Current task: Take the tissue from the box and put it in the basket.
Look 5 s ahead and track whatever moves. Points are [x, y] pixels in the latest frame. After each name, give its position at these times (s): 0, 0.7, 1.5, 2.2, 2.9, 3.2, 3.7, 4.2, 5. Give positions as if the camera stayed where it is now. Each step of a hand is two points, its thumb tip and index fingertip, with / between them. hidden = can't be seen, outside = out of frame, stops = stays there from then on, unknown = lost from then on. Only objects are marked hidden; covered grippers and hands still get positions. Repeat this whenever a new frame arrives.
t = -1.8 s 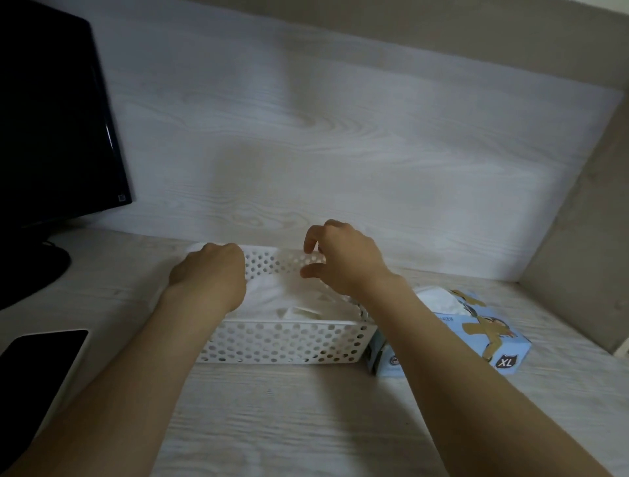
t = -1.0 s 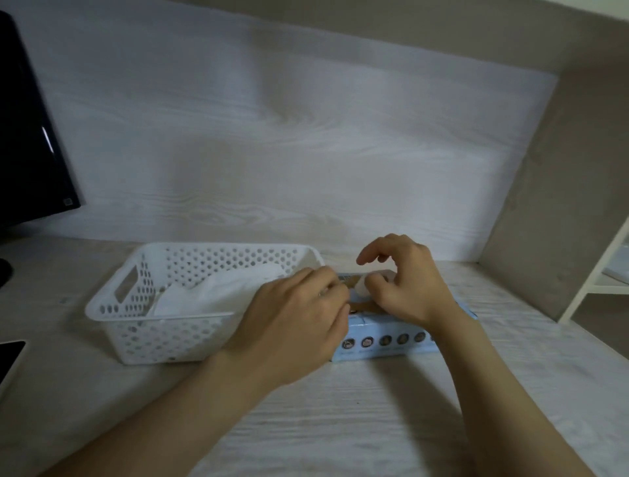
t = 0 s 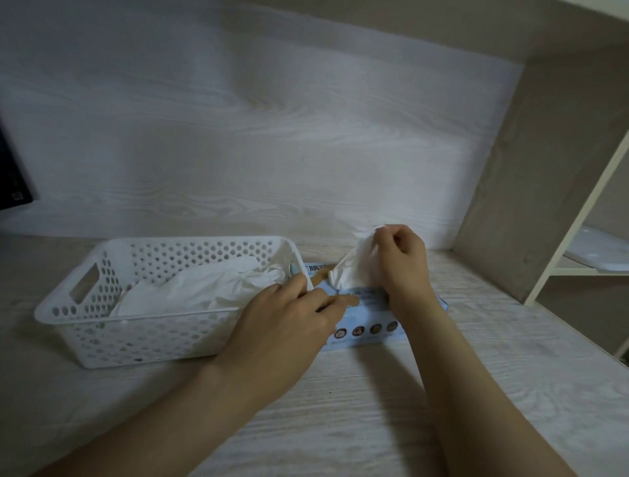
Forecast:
white disposable glove: [358, 266] [369, 242] [313, 250] [291, 242] [219, 273] [199, 279] [193, 278] [200, 287] [201, 290]
white disposable glove: hidden hidden hidden hidden [369, 275] [369, 275] [369, 275] [369, 275] [346, 278]
left hand: [314, 328]/[335, 302] [332, 317]/[328, 307] [295, 260]/[297, 251] [239, 206]/[256, 216] [174, 237]/[164, 255] [132, 262]/[125, 208] [173, 274]/[188, 274] [200, 268]/[179, 274] [336, 324]/[314, 306]
right hand: [381, 232]/[372, 236] [401, 214]/[391, 217] [326, 241]/[298, 232] [332, 220]/[326, 250] [282, 241]/[271, 243] [253, 244]/[251, 239] [207, 287]/[211, 251] [219, 301]/[218, 262] [342, 281]/[333, 277]

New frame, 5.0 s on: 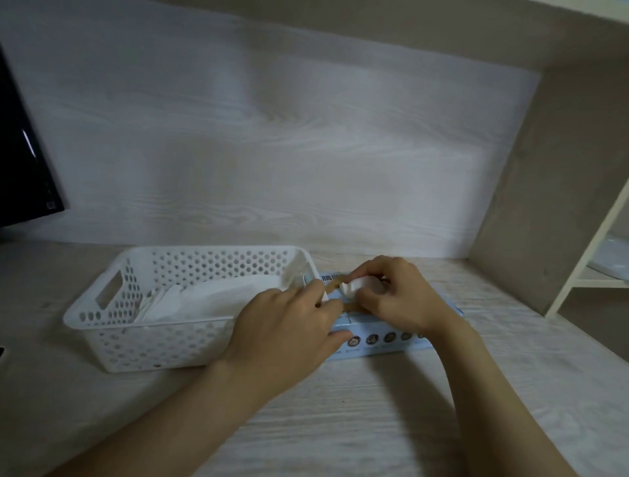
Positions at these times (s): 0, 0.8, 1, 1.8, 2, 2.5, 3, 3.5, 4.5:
white disposable glove: [360, 286] [356, 278] [365, 273] [376, 264] [359, 265] [314, 271] [304, 263] [323, 281] [305, 285]
left hand: [350, 332]/[327, 314] [337, 326]/[326, 315] [336, 330]/[325, 322] [343, 328]/[338, 292] [355, 321]/[326, 288] [306, 251]/[302, 250] [305, 260]/[313, 243] [307, 259]/[301, 238] [254, 213]/[263, 237]
right hand: [355, 289]/[347, 285] [373, 247]/[368, 262] [394, 236]/[380, 255] [405, 225]/[395, 225] [381, 251]/[381, 224] [354, 255]/[332, 247] [309, 268]/[312, 249] [336, 239]/[339, 249] [324, 252]/[338, 267]

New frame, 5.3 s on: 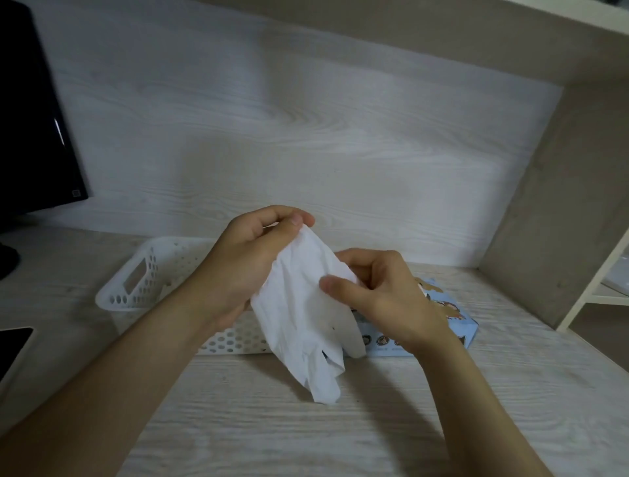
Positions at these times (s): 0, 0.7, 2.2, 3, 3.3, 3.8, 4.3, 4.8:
white disposable glove: [305, 305] [278, 267] [249, 292] stops
white disposable glove: hidden hidden hidden [355, 286] [363, 284] [374, 280] [369, 283] [377, 274]
left hand: [296, 218]/[314, 226] [253, 220]/[243, 212] [285, 257]/[293, 269] [336, 321]/[348, 312] [367, 330]/[348, 315] [333, 343]/[363, 322] [374, 334]/[374, 314] [367, 341]/[372, 316]
right hand: [326, 279]/[326, 279] [305, 235]/[318, 237] [337, 247]/[326, 243] [363, 283]/[356, 281] [372, 266]/[369, 274] [378, 273]/[374, 267] [382, 252]/[386, 274] [390, 258]/[401, 286]

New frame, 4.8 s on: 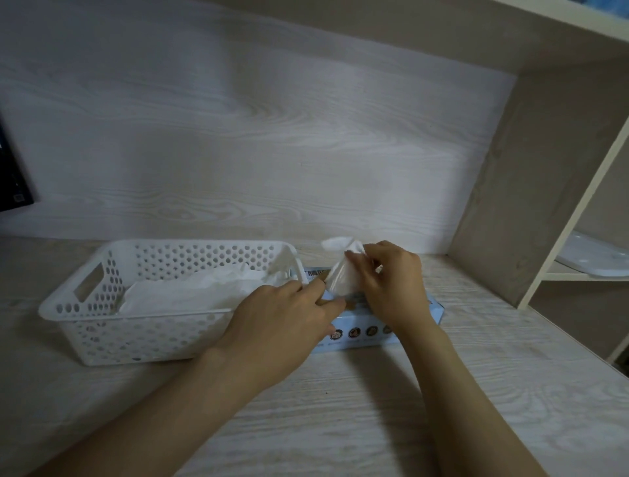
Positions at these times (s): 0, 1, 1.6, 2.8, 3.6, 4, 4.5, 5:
white disposable glove: [343, 266] [366, 268] [345, 264] [367, 266] [368, 264] [322, 234] [253, 226] [261, 225]
left hand: [335, 333]/[339, 308] [347, 322]/[358, 293] [342, 339]/[332, 313] [343, 299]/[316, 277] [342, 292]/[327, 287] [342, 281]/[306, 232] [237, 183]/[243, 187] [248, 180]/[257, 177]
right hand: [355, 249]/[367, 276] [406, 223]/[382, 250] [365, 251]/[369, 271] [358, 238]/[360, 251] [396, 230]/[393, 218] [345, 233]/[337, 215] [257, 185]/[260, 190] [244, 170]/[256, 180]

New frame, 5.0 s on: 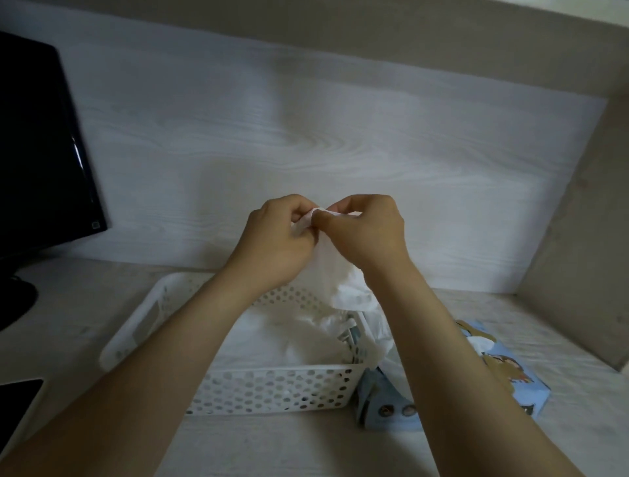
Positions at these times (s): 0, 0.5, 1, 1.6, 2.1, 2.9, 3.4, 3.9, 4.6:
white disposable glove: [329, 268] [328, 263] [316, 260] [334, 257] [288, 318] [261, 330] [285, 331] [235, 338] [235, 338]
white disposable glove: [390, 359] [390, 359] [390, 359] [390, 359] [390, 359] [390, 359] [390, 359] [390, 359] [400, 346]
left hand: [315, 218]/[323, 214] [326, 221]/[327, 206] [277, 206]/[301, 205] [288, 203]/[307, 204] [251, 272]/[258, 276] [235, 341]/[240, 314] [248, 354]/[249, 324] [349, 283]/[353, 287] [375, 314]/[390, 298]
right hand: [311, 208]/[323, 219] [318, 209]/[325, 224] [310, 234]/[311, 236] [346, 244]/[338, 256] [307, 284]/[304, 292] [292, 346]/[290, 315] [315, 299]/[299, 289] [389, 287]/[378, 279] [406, 329]/[395, 325]

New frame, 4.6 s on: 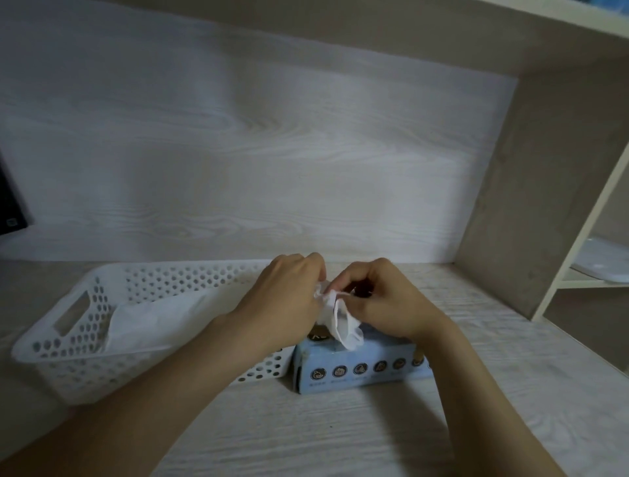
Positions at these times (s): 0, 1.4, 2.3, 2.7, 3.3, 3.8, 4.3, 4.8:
white disposable glove: [339, 317] [323, 277] [323, 291] [325, 294] [250, 285] [216, 306] [163, 317] [163, 317]
left hand: [308, 287]/[323, 271] [294, 218]/[291, 242] [289, 211]/[284, 239] [297, 238]/[286, 257] [194, 229]/[199, 243] [150, 285]/[136, 249] [180, 288]/[171, 261] [291, 268]/[274, 293]
right hand: [339, 299]/[327, 296] [325, 254]/[334, 231] [349, 256]/[345, 260] [347, 247]/[340, 255] [275, 249]/[293, 260] [226, 261]/[248, 258] [233, 288]/[242, 278] [321, 262]/[314, 263]

